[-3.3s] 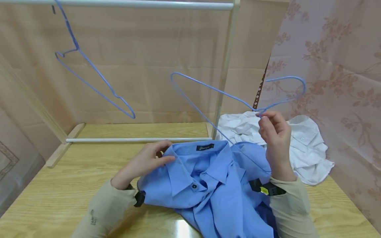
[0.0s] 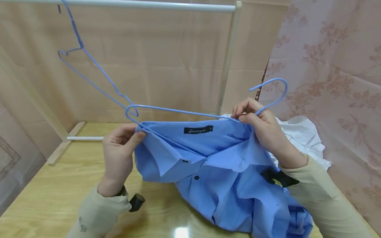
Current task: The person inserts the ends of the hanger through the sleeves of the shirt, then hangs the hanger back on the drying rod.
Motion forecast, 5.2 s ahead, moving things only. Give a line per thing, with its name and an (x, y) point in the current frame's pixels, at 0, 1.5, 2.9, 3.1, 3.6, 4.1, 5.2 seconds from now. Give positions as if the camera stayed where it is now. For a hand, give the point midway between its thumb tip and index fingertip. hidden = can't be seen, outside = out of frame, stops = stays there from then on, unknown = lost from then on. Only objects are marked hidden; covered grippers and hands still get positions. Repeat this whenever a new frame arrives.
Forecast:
blue wire hanger: (238, 120) (229, 120) (212, 108) (203, 103) (200, 101) (202, 98) (177, 59)
blue collared shirt: (223, 178) (232, 171) (228, 169) (225, 167) (228, 164) (224, 161) (203, 135)
left hand: (144, 130) (182, 122) (174, 114) (167, 111) (169, 110) (172, 107) (152, 63)
right hand: (240, 117) (229, 123) (243, 123) (246, 131) (264, 137) (268, 130) (236, 99)

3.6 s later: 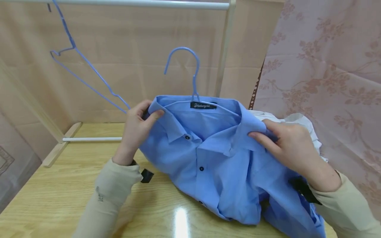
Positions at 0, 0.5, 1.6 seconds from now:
blue wire hanger: (195, 100) (197, 97) (170, 58)
blue collared shirt: (223, 164) (220, 161) (199, 135)
left hand: (164, 110) (167, 108) (146, 63)
right hand: (260, 137) (263, 129) (231, 99)

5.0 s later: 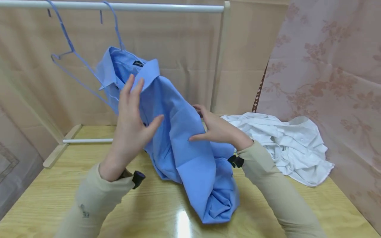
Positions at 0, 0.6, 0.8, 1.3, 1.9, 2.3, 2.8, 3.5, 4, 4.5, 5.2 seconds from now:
blue collared shirt: (170, 132) (169, 132) (168, 131) (171, 128) (152, 122) (148, 115) stops
white collared shirt: (277, 142) (277, 142) (277, 142) (277, 142) (277, 142) (277, 142) (277, 142) (277, 142) (272, 143) (269, 145) (262, 155)
left hand: (155, 100) (200, 176) (200, 181) (197, 180) (188, 154) (184, 140) (185, 147) (205, 142) (218, 147) (226, 148) (244, 157)
right hand: (190, 122) (206, 142) (207, 148) (210, 159) (189, 145) (191, 129) (219, 130) (259, 129) (269, 134) (272, 136) (253, 140)

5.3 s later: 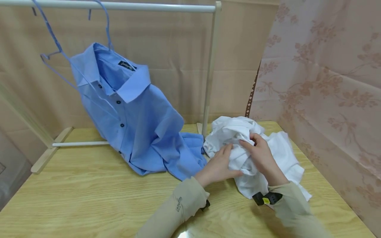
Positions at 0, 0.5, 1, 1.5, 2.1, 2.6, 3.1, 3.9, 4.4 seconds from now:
white collared shirt: (255, 155) (249, 159) (245, 163) (241, 167) (241, 169) (244, 167) (254, 173) (258, 176) hidden
left hand: (238, 156) (224, 151) (217, 138) (214, 132) (210, 131) (204, 126) (230, 155) (227, 149) unknown
right hand: (242, 140) (237, 138) (239, 138) (239, 145) (248, 143) (257, 135) (277, 126) (276, 135) unknown

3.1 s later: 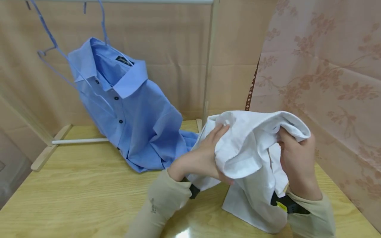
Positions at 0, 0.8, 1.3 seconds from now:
right hand: (276, 120) (275, 128) unknown

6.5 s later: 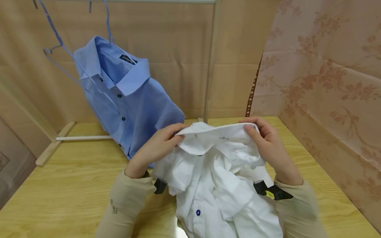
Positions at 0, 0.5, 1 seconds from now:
left hand: (189, 133) (168, 126) (172, 138)
right hand: (242, 126) (233, 144) (233, 135)

